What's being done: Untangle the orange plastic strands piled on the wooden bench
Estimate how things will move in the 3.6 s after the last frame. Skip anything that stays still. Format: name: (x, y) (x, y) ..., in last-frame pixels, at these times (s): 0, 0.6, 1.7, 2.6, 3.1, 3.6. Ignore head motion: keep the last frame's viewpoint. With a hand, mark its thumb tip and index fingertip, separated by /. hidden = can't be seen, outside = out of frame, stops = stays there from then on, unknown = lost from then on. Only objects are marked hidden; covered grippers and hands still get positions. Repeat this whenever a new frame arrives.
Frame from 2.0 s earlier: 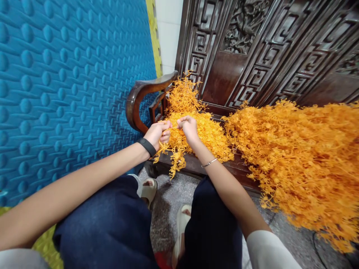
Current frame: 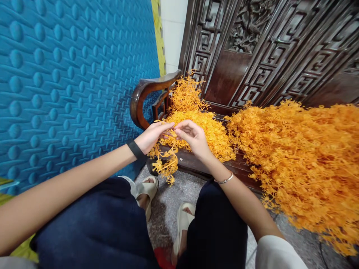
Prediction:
orange plastic branching sprig: (167, 155) (179, 157) (160, 152) (160, 149) (158, 151) (165, 158)
left hand: (176, 124)/(175, 129) (180, 131)/(179, 136) (166, 122)/(164, 129) (165, 126)/(166, 130) (164, 122)/(164, 126) (177, 128)/(172, 116)
right hand: (175, 131)/(177, 131) (181, 127)/(182, 124) (170, 117)/(170, 117) (191, 117)/(191, 112) (171, 158)/(168, 145) (180, 135)/(171, 133)

